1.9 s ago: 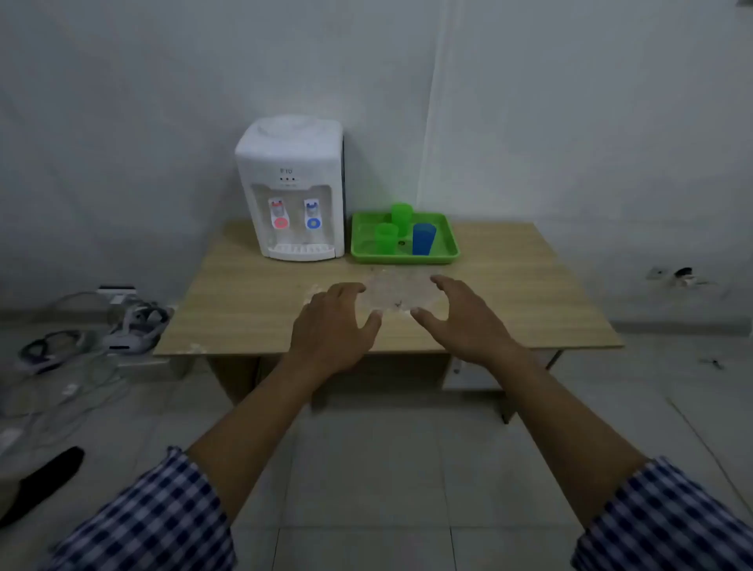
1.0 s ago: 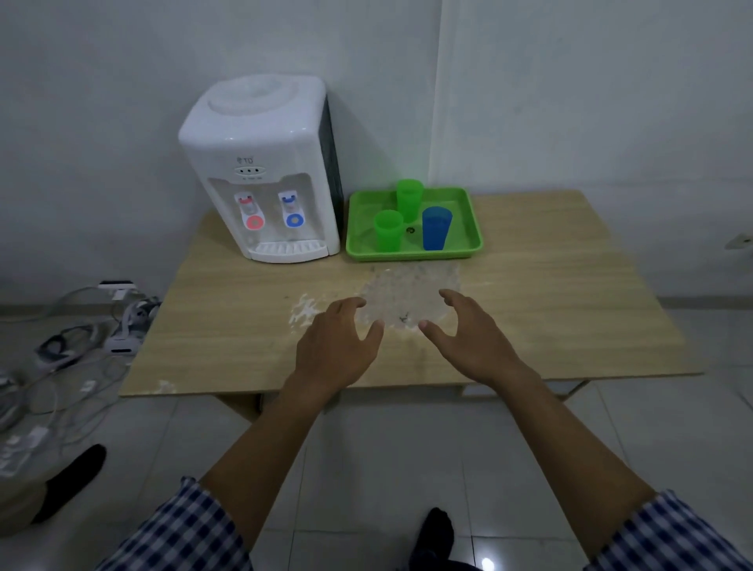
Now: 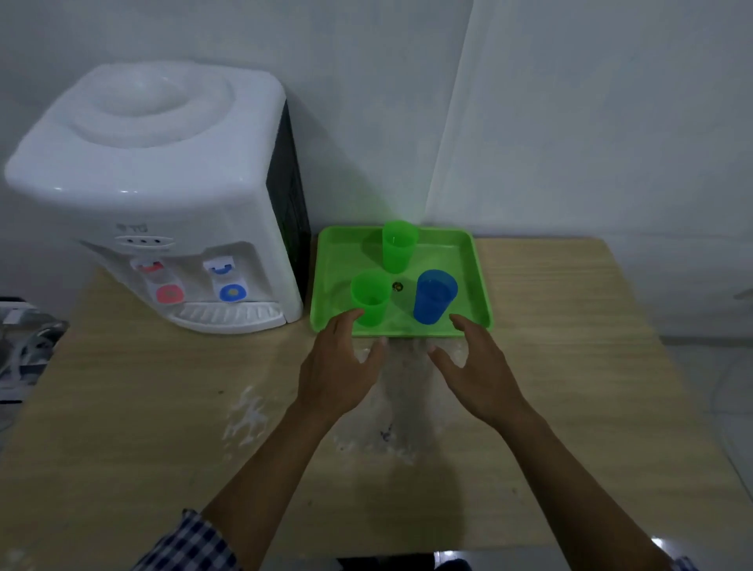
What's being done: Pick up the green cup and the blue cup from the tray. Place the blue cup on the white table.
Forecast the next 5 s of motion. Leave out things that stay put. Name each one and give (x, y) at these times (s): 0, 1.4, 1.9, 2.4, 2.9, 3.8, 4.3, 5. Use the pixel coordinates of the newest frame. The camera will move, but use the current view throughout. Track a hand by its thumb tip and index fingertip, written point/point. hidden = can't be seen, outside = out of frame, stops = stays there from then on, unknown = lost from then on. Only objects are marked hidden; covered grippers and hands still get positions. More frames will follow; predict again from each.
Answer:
green plastic cup: (371, 295) (373, 294) (375, 282) (427, 303) (622, 389) outside outside outside
blue plastic cup: (434, 295) (434, 291) (446, 285) (520, 329) outside outside hidden hidden
left hand: (383, 338)/(360, 307) (397, 295)/(370, 269) (400, 284)/(374, 255) (457, 319)/(435, 269) (667, 430)/(655, 364) outside outside unknown
right hand: (432, 345)/(452, 313) (407, 291)/(440, 265) (420, 282)/(450, 256) (486, 319)/(534, 289) (715, 447)/outside unknown

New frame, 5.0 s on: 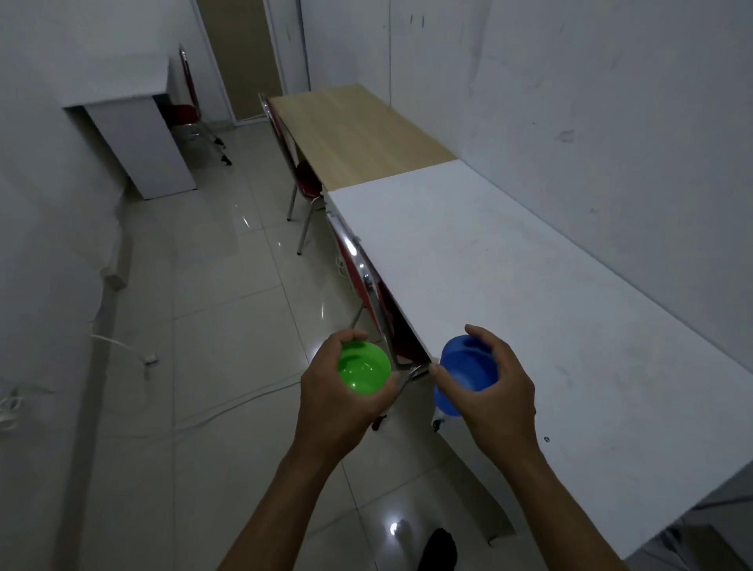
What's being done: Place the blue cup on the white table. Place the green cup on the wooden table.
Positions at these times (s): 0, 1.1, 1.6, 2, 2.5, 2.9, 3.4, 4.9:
green plastic cup: (364, 367) (390, 225) (406, 222) (416, 221) (416, 221) (408, 209) (339, 187) (205, 134)
blue plastic cup: (466, 370) (452, 231) (453, 226) (454, 223) (454, 224) (454, 226) (454, 226) hidden
left hand: (399, 381)/(369, 338) (409, 228)/(395, 203) (424, 223)/(407, 200) (432, 221)/(415, 198) (434, 221)/(415, 198) (425, 208)/(407, 186) (359, 186)/(341, 165) (219, 129)/(203, 116)
right hand: (435, 377)/(468, 329) (430, 231)/(453, 208) (435, 224)/(455, 209) (438, 221)/(457, 210) (438, 222)/(457, 212) (442, 197)/(465, 188) (366, 191)/(377, 179) (242, 150)/(255, 139)

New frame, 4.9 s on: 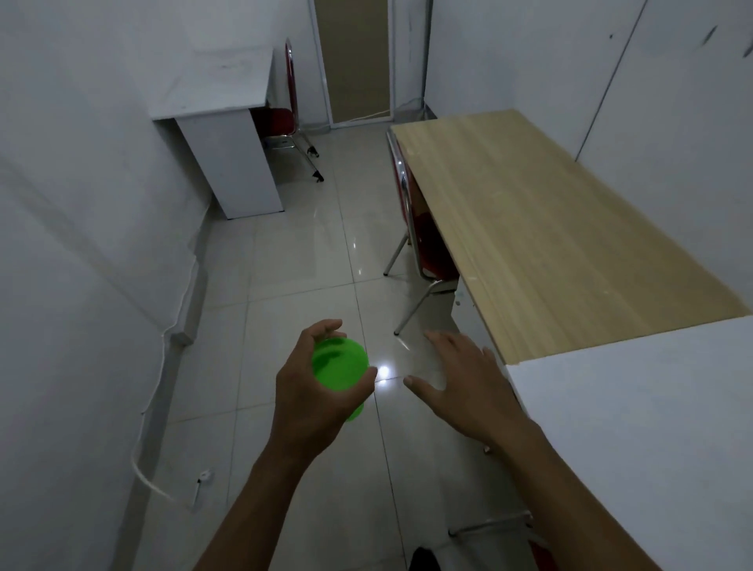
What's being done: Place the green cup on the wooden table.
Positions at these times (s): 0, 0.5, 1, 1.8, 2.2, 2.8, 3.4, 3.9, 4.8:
green plastic cup: (340, 367) (374, 247) (400, 194) (461, 160) (475, 164) (480, 161) stops
left hand: (379, 377)/(343, 324) (397, 242)/(378, 206) (415, 189)/(405, 159) (479, 149)/(469, 129) (490, 154)/(479, 136) (494, 152)/(484, 135) (499, 152)/(488, 136) (467, 173)/(458, 164) (468, 179)/(457, 167)
right hand: (407, 375)/(427, 327) (416, 258)/(439, 234) (435, 205)/(456, 189) (484, 163)/(496, 155) (469, 163)/(481, 150) (474, 162)/(492, 153) (478, 171)/(493, 162) (477, 157)/(498, 146) (472, 168)/(488, 159)

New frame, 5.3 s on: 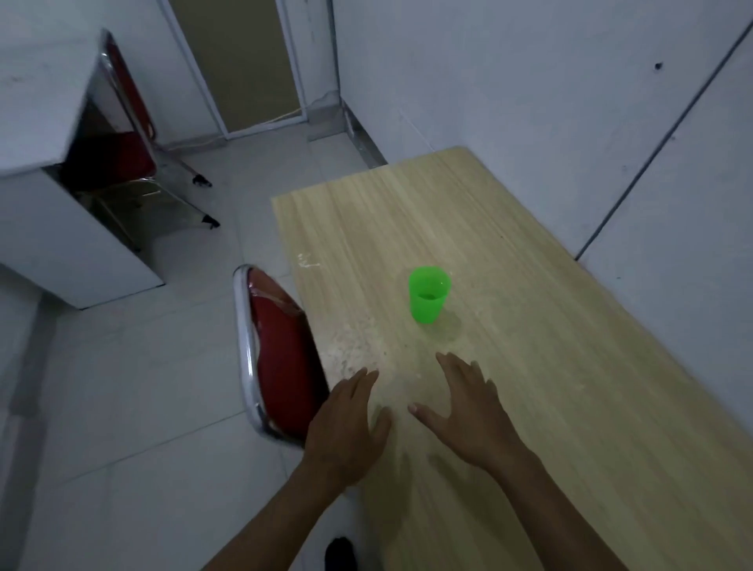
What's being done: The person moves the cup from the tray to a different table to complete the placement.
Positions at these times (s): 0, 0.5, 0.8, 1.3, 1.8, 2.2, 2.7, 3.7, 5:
left hand: (390, 408)/(373, 372) outside/(211, 516) outside outside unknown
right hand: (411, 400)/(443, 351) outside/(313, 466) outside outside unknown

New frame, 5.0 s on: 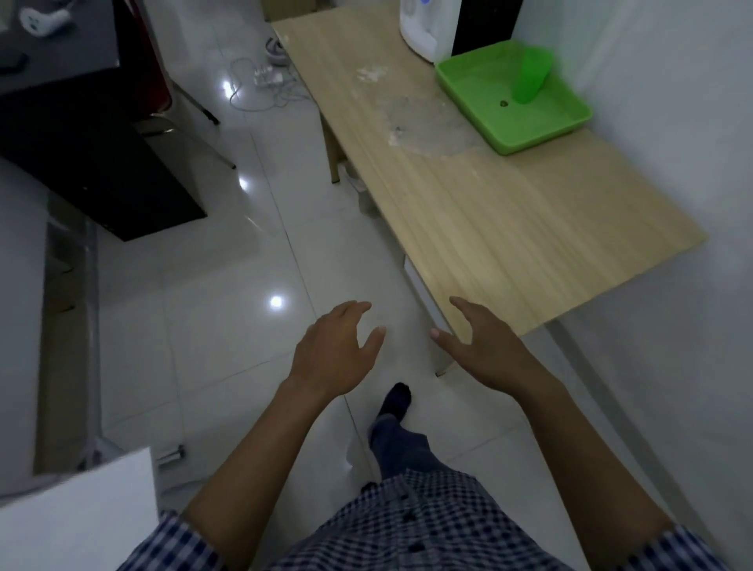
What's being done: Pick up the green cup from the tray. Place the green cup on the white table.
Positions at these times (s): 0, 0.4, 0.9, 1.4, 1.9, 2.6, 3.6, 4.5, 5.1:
green plastic cup: (532, 74) (532, 74) (532, 74) (532, 74) (532, 74) (539, 73) (532, 72) (441, 131) (388, 324)
left hand: (381, 326)/(367, 298) (379, 213)/(373, 195) (358, 123)/(360, 114) (381, 85)/(386, 79) (426, 107)/(423, 91) (440, 108)/(433, 87) (438, 108)/(432, 88) (394, 125)/(419, 115) (385, 244)/(438, 249)
right hand: (431, 329)/(452, 296) (425, 215)/(447, 200) (404, 129)/(431, 125) (411, 92)/(439, 92) (466, 80)/(494, 77) (520, 52)/(562, 49) (518, 42)/(548, 43) (421, 86)/(458, 89) (387, 264)/(417, 303)

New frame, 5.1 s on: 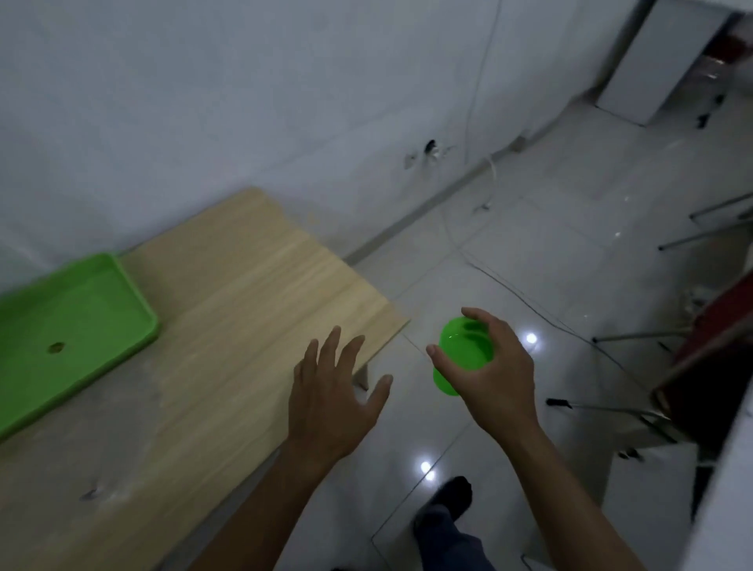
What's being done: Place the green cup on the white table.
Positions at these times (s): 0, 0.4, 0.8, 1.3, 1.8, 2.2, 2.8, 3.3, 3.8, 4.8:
green plastic cup: (462, 351) (579, 306) (631, 252) (640, 165) (677, 120) (728, 86) outside outside outside outside
left hand: (387, 379)/(359, 337) (513, 318)/(487, 284) (573, 251)/(547, 230) (584, 167)/(566, 161) (633, 118)/(618, 116) (685, 87)/(666, 87) (718, 48)/(699, 54) outside/(744, 20) outside outside
right hand: (429, 354)/(459, 313) (548, 302)/(576, 275) (603, 245)/(632, 225) (616, 158)/(645, 146) (657, 112)/(683, 104) (709, 79)/(732, 72) (741, 40)/outside outside outside outside

